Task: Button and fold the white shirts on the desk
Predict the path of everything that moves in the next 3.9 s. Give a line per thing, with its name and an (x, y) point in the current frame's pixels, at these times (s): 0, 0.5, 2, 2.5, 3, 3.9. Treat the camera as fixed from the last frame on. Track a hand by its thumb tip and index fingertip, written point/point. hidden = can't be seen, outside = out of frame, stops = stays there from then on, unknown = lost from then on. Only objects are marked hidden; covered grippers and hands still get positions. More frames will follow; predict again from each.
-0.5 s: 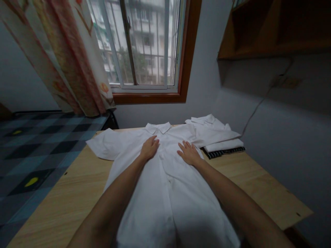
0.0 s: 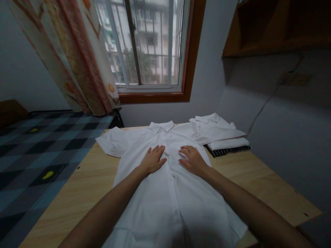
left hand: (165, 159)/(166, 148) (161, 158)/(165, 148) (156, 154)/(159, 151) (162, 154)/(164, 155) (165, 157)/(166, 157) (164, 156)/(164, 159)
right hand: (181, 161)/(180, 153) (181, 208)/(178, 208) (162, 163)/(168, 159) (168, 157)/(169, 156) (169, 155)/(169, 155) (170, 154)/(170, 155)

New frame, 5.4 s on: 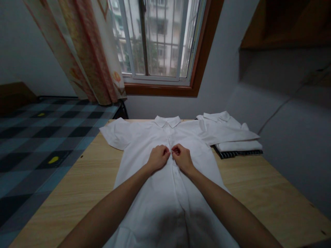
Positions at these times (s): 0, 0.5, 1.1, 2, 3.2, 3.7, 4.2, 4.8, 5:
left hand: (169, 152)/(168, 155) (168, 152)/(168, 154) (169, 152)/(169, 154) (169, 150)/(170, 155) (168, 150)/(169, 153) (169, 149)/(170, 153) (168, 149)/(170, 153) (167, 150)/(168, 148) (167, 150)/(167, 148)

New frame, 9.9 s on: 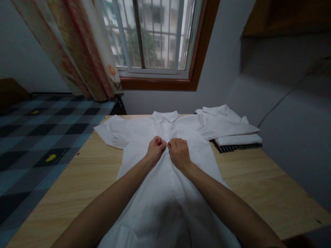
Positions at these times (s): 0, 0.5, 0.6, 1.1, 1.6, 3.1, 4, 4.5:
white short-sleeved button-up shirt: (169, 163) (170, 162) (169, 162) (170, 163) (170, 163) (171, 160) (177, 156) (172, 164)
left hand: (168, 145)/(159, 143) (168, 145)/(163, 145) (168, 145)/(164, 146) (164, 146)/(167, 142) (166, 148)/(169, 140) (110, 167)/(111, 174) (116, 183)/(122, 168) (160, 204)/(166, 178)
right hand: (168, 144)/(169, 146) (172, 143)/(172, 147) (172, 144)/(172, 147) (175, 144)/(174, 144) (176, 154)/(176, 144) outside/(199, 202) (267, 172)/(264, 173) (227, 220)/(215, 219)

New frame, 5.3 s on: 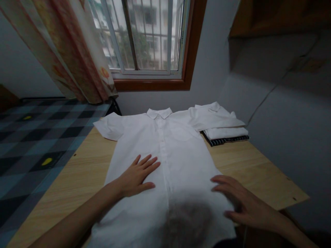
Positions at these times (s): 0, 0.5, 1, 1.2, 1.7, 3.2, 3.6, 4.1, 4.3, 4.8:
left hand: (155, 186)/(161, 164) (170, 162)/(172, 150) (170, 160)/(170, 149) (169, 159)/(170, 149) (169, 159)/(170, 149) (158, 166)/(160, 156) (157, 166)/(160, 161) (163, 162)/(163, 162) (163, 163)/(162, 164) (164, 160)/(163, 164)
right hand: (227, 214)/(216, 193) (242, 182)/(239, 185) (238, 211)/(233, 200) (234, 216)/(230, 203) (243, 205)/(244, 205) (197, 230)/(196, 234) (176, 196)/(179, 195) (169, 163)/(169, 160) (169, 160)/(170, 163) (169, 161)/(167, 161)

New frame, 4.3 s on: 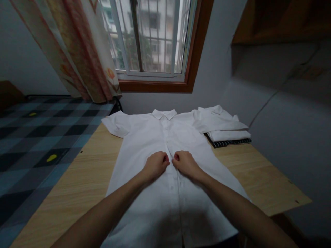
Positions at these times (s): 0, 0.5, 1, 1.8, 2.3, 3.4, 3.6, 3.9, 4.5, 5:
left hand: (168, 162)/(167, 163) (169, 159)/(169, 163) (170, 159)/(169, 163) (173, 157)/(171, 161) (170, 157)/(169, 161) (176, 188)/(173, 190) (177, 183)/(173, 187) (178, 183)/(176, 187) (181, 184)/(177, 187) (182, 179)/(175, 186)
right hand: (175, 159)/(175, 162) (174, 160)/(172, 160) (174, 161)/(172, 160) (173, 160)/(172, 162) (172, 159)/(173, 160) (183, 185)/(184, 186) (182, 182)/(183, 183) (180, 182)/(180, 184) (180, 185)/(179, 185) (179, 185)/(180, 191)

